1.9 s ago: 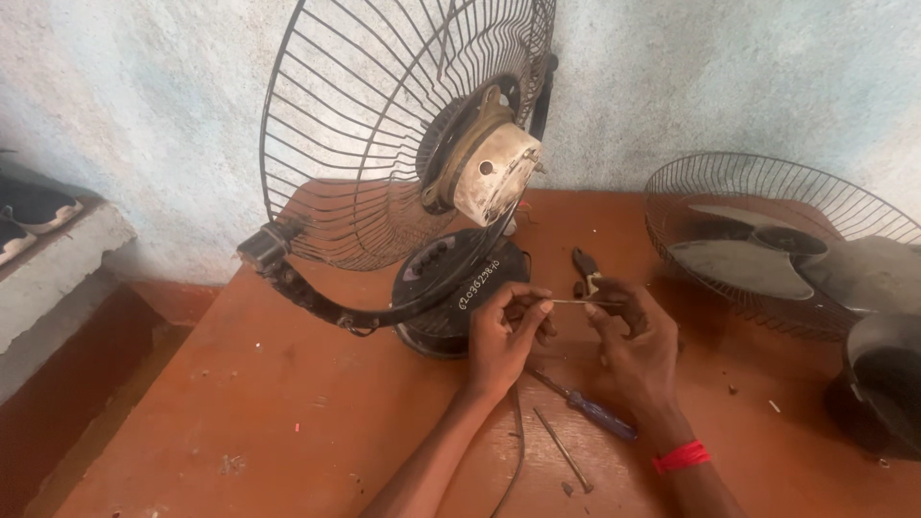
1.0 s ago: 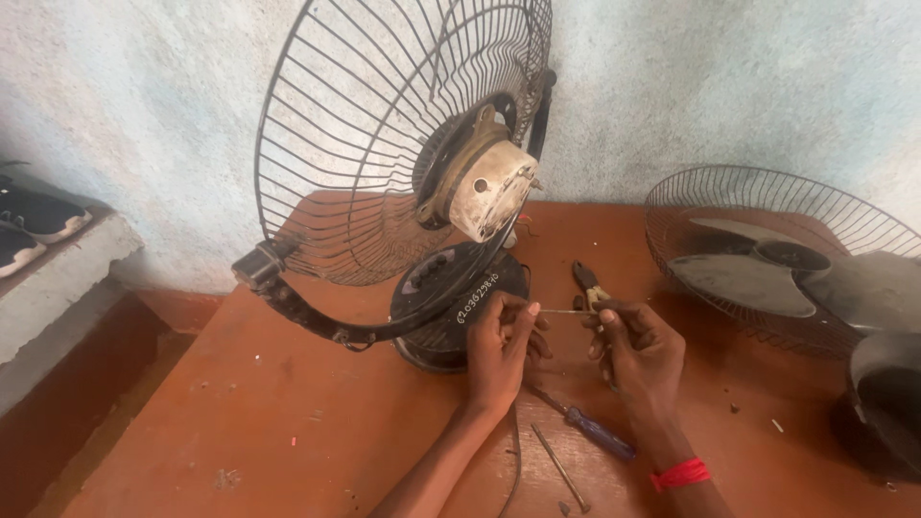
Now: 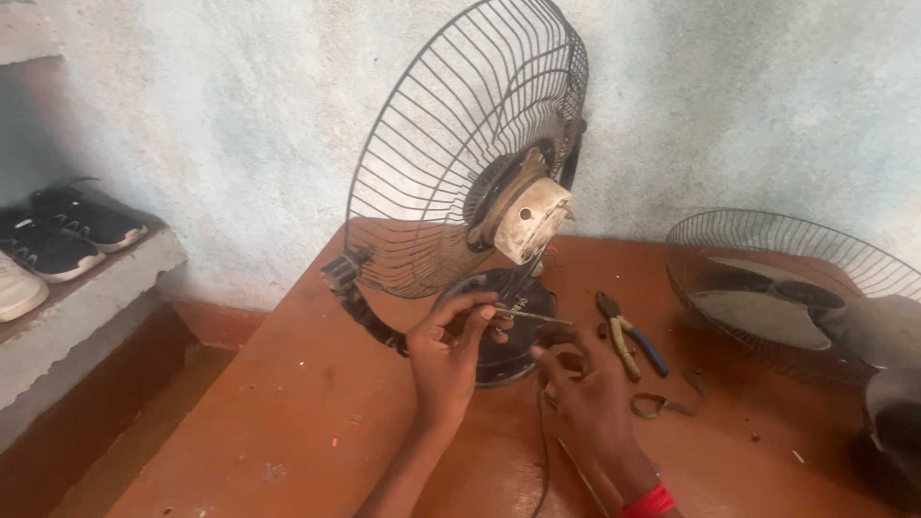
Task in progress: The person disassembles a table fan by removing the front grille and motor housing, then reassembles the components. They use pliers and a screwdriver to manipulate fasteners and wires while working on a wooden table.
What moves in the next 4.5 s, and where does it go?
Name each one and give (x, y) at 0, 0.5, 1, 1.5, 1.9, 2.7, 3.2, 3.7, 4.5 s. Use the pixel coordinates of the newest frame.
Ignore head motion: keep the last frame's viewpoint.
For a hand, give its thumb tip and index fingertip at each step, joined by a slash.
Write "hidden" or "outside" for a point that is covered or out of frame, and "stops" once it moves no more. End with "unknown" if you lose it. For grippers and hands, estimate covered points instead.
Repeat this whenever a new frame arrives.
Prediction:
table fan with rear wire grille and motor: (498, 210) (504, 215) (513, 217) (529, 218) (550, 214) (552, 207) (554, 203) stops
long thin metal bolt: (532, 315) (506, 320) (531, 336) (575, 373) (429, 244) (459, 251) (503, 246) (527, 235) (542, 229)
left hand: (487, 306)/(493, 296) (458, 308)/(465, 295) (473, 323)/(479, 304) (498, 350)/(505, 324) (365, 253)/(371, 233) (447, 266)/(447, 263) (480, 261)/(476, 256) (496, 248)/(492, 246) (498, 242)/(495, 240)
right hand: (535, 351)/(541, 331) (407, 380)/(412, 349) (408, 364)/(423, 328) (472, 375)/(488, 323) (527, 381)/(549, 321) (608, 358)/(665, 320) (582, 364)/(653, 333) (599, 357)/(648, 329) (597, 357)/(646, 327)

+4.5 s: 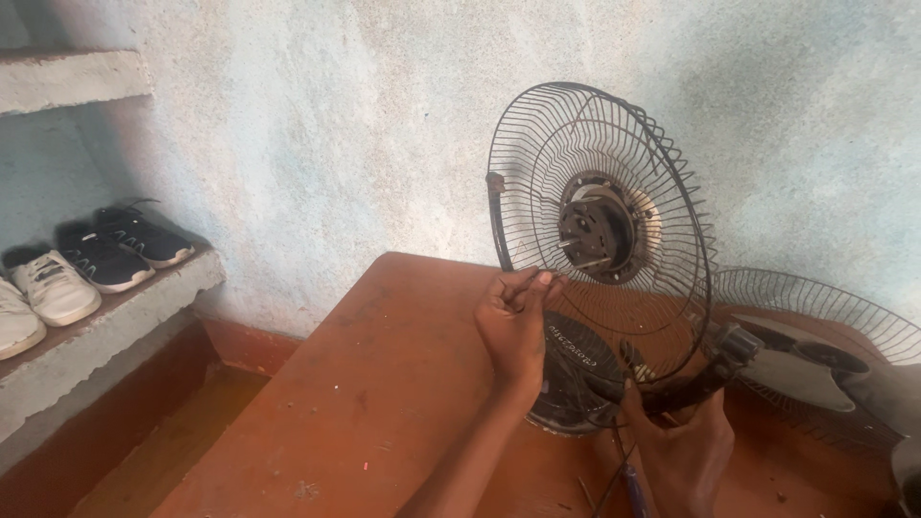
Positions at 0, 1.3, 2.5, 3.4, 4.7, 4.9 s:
table fan with rear wire grille and motor: (599, 242) (599, 242) (593, 238) (583, 237) (544, 241) (545, 241)
left hand: (542, 276)/(539, 274) (574, 258)/(570, 260) (594, 258)/(591, 241) (566, 245)/(560, 242) (516, 229)/(518, 243) (517, 237)/(525, 245)
right hand: (629, 386)/(675, 361) (705, 274)/(682, 262) (645, 267)/(652, 232) (618, 263)/(626, 231) (564, 270)/(604, 191) (561, 267)/(607, 192)

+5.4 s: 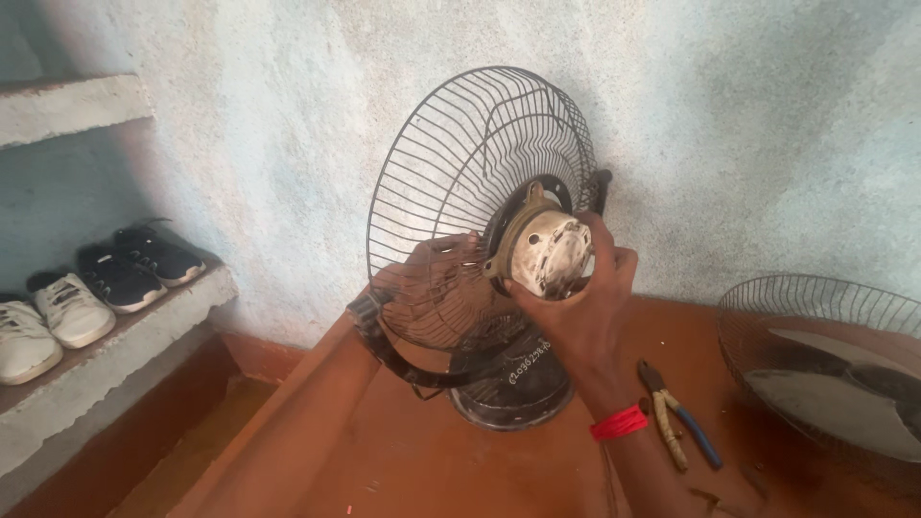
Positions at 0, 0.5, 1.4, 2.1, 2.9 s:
left hand: (457, 249)/(478, 254) (466, 243)/(481, 242) (454, 256)/(479, 246) (463, 255)/(480, 253) (317, 136)/(393, 137)
right hand: (512, 287)/(585, 213) (511, 288)/(579, 212) (532, 296)/(581, 203) (532, 296)/(592, 208) (596, 341)/(633, 281)

